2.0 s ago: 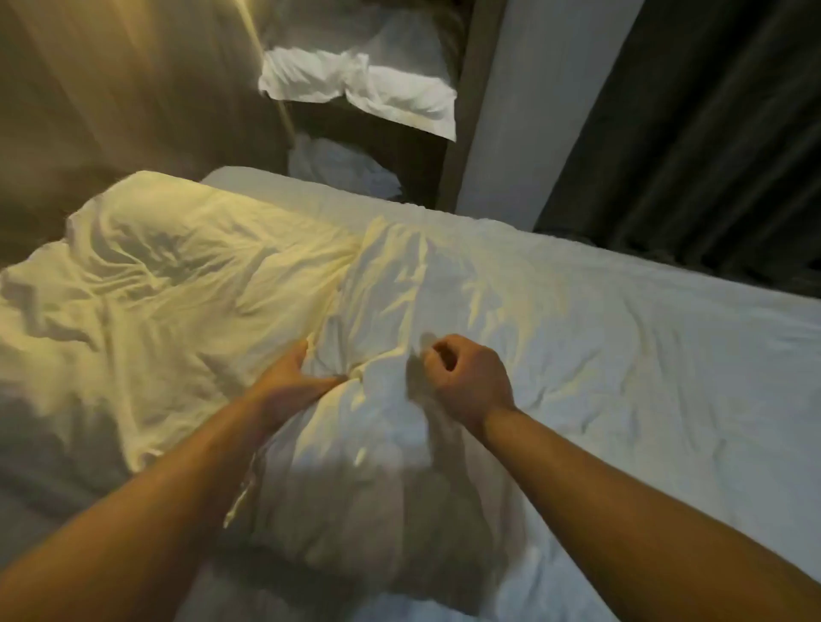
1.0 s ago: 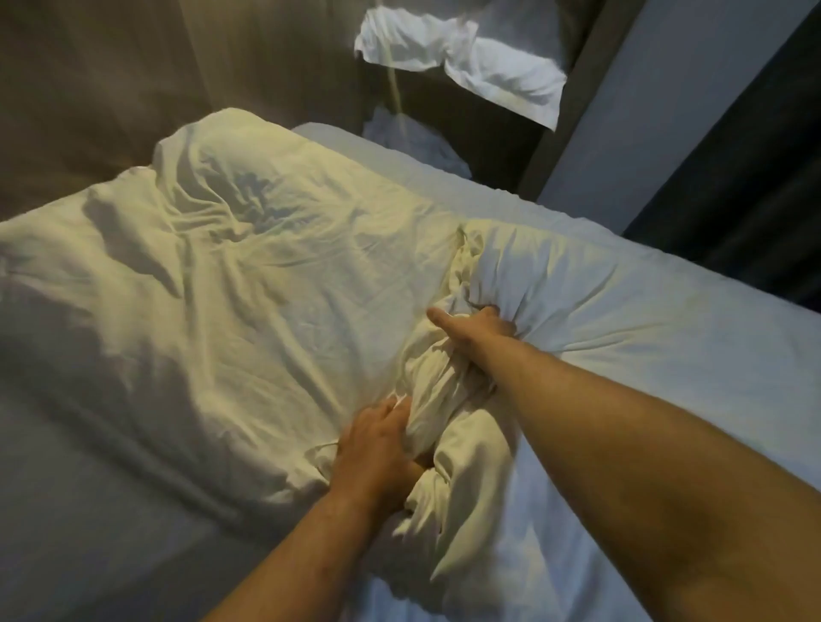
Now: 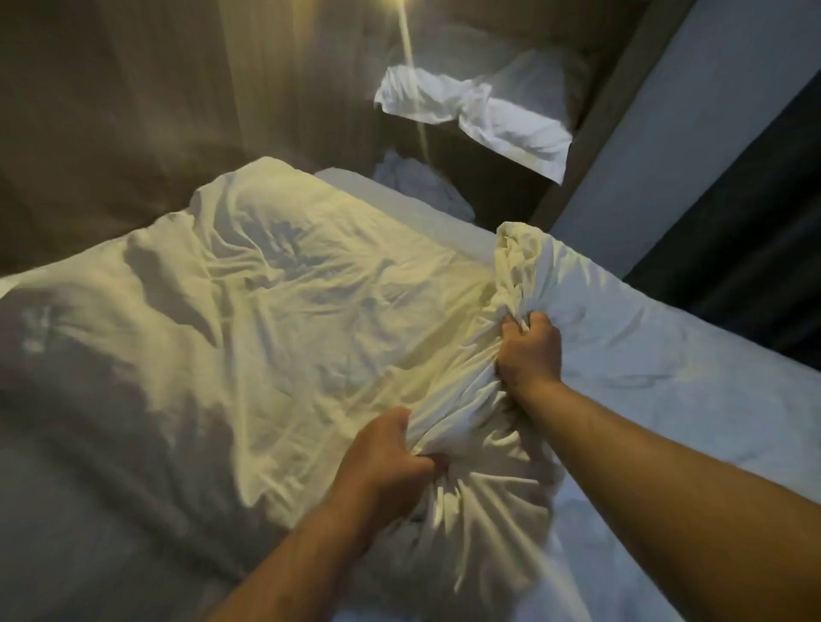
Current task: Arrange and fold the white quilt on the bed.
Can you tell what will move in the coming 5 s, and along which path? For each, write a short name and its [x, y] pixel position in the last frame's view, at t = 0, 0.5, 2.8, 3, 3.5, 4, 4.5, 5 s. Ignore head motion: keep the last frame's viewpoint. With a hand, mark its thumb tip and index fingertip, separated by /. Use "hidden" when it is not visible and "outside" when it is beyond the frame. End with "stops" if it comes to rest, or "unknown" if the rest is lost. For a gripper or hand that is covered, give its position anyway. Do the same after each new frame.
white quilt: [359, 365] [251, 279] [527, 427] [549, 447] [575, 403] [538, 357] [503, 349] [429, 308]
left hand: [440, 465]/[448, 434] [171, 259]/[178, 246] [548, 510]/[515, 434] [579, 562]/[550, 469] [612, 457]/[567, 414] [587, 379]/[572, 338] [607, 365]/[587, 331] [411, 282]/[387, 248]
right hand: [509, 307]/[512, 323] [311, 149]/[317, 168] [653, 546]/[646, 505] [674, 574]/[706, 527] [711, 482]/[720, 468] [649, 387]/[680, 375] [651, 388]/[680, 381] [457, 302]/[479, 277]

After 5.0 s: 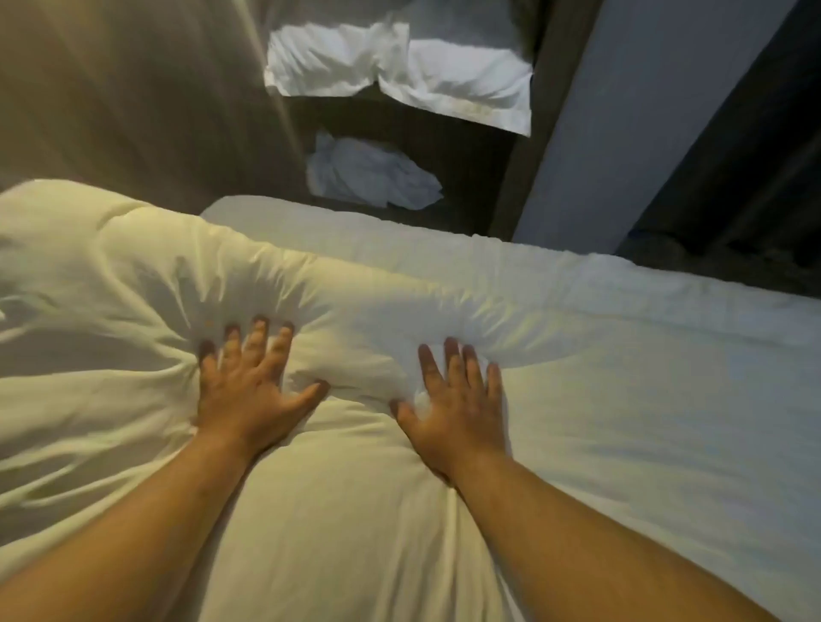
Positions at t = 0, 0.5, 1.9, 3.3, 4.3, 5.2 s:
white quilt: [359, 410] [234, 402] [182, 454] [544, 541] outside outside
left hand: [323, 381]/[286, 326] [204, 282]/[190, 224] outside [560, 595]/[507, 511] outside/[563, 579] outside/[216, 577]
right hand: [396, 394]/[426, 339] [333, 336]/[353, 295] outside/[76, 510] outside outside outside/[497, 582]

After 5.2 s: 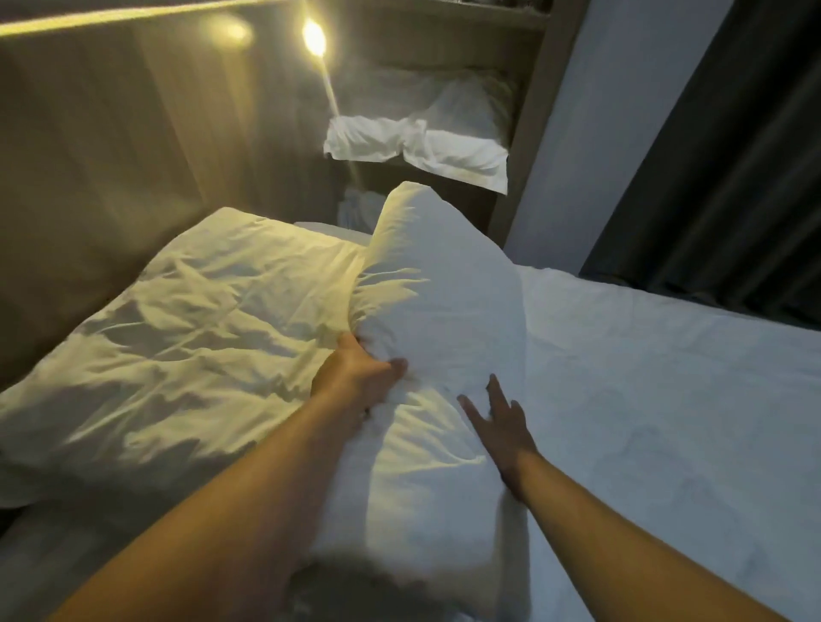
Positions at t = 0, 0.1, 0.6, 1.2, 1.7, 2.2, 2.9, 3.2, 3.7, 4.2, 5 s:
white quilt: [308, 365] [297, 362] [176, 306] [214, 335] [239, 329] [244, 290] [288, 293] [290, 300] [248, 331] [241, 326] [236, 334]
left hand: [406, 353]/[372, 347] [376, 332]/[364, 326] [79, 201]/[40, 182] [146, 358]/[132, 324] [165, 371]/[145, 342] [122, 266]/[94, 247] [269, 258]/[248, 231] [271, 260]/[249, 237] [238, 284]/[204, 276] [226, 375]/[159, 368] [199, 363]/[142, 348]
right hand: [456, 392]/[488, 371] [439, 381]/[467, 359] [217, 328]/[248, 282] [234, 365]/[265, 324] [238, 374]/[267, 332] [261, 309]/[263, 300] [325, 263]/[352, 241] [322, 267]/[349, 248] [326, 260]/[348, 248] [293, 305]/[312, 281] [237, 252]/[249, 233]

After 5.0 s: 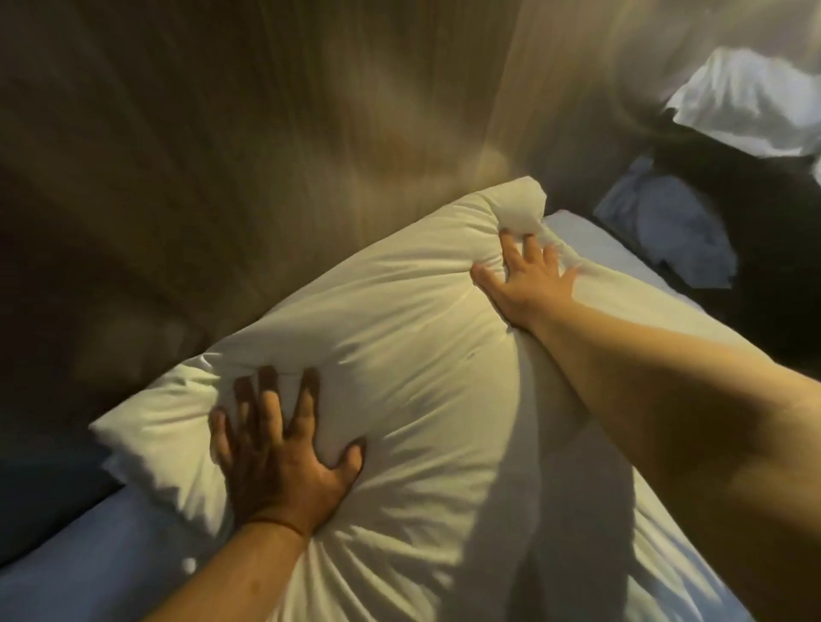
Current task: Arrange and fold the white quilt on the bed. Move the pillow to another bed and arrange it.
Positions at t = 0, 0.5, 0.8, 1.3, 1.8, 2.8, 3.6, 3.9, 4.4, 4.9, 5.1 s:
white quilt: [417, 404] [441, 415] [439, 478] [439, 421] [440, 413] [422, 599] stops
left hand: [354, 440]/[302, 375] [355, 434]/[313, 369] [382, 552]/[320, 444] [415, 614]/[364, 506] [404, 578]/[367, 497] unknown
right hand: [476, 263]/[504, 230] [504, 279]/[526, 260] [619, 410]/[657, 356] [578, 395]/[617, 353] [567, 382]/[606, 345] unknown

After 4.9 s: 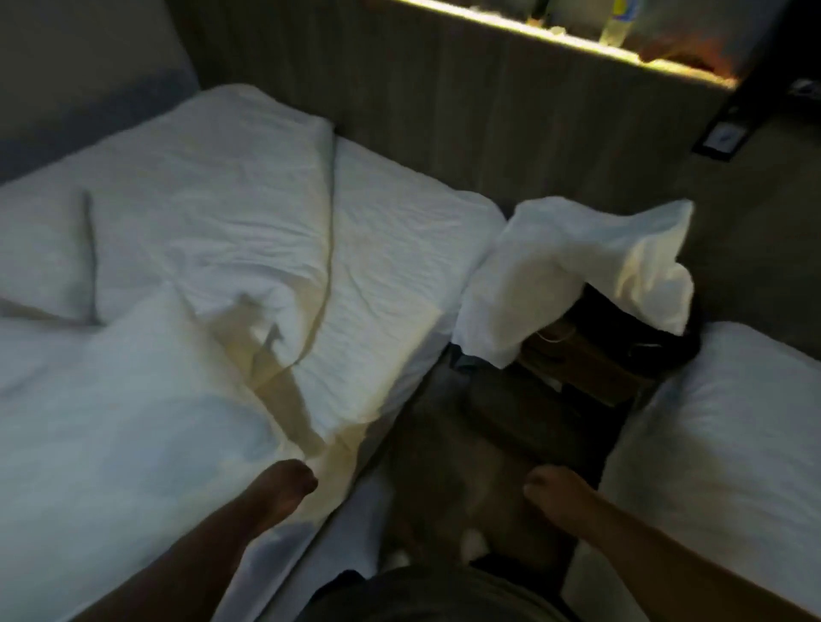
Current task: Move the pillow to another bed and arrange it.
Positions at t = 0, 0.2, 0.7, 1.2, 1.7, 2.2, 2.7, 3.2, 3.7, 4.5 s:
white pillow with black tag: [122, 455] [122, 455] [122, 455] [122, 455] [6, 507] outside outside outside outside outside
left hand: [315, 482]/[313, 484] [252, 530]/[256, 534] outside outside [3, 616]/[77, 556] outside outside unknown
right hand: [526, 490]/[527, 489] [470, 457]/[471, 455] [367, 445]/[368, 455] [35, 485]/[22, 451] [31, 494]/[20, 415] outside outside outside outside outside

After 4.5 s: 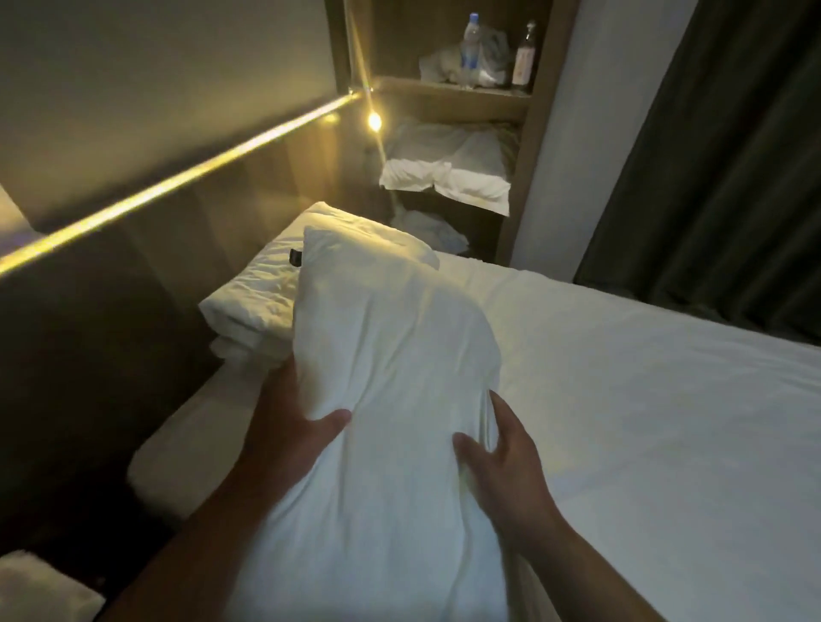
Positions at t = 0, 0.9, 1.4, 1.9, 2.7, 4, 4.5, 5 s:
white pillow with black tag: [391, 430] [291, 261] [278, 261] [273, 255] hidden hidden hidden hidden
left hand: [349, 411]/[307, 352] [267, 262]/[242, 259] [219, 266]/[200, 258] [255, 333]/[257, 330] outside outside unknown
right hand: [456, 433]/[471, 388] [318, 290]/[342, 284] [301, 299]/[330, 295] [359, 384]/[364, 381] outside unknown

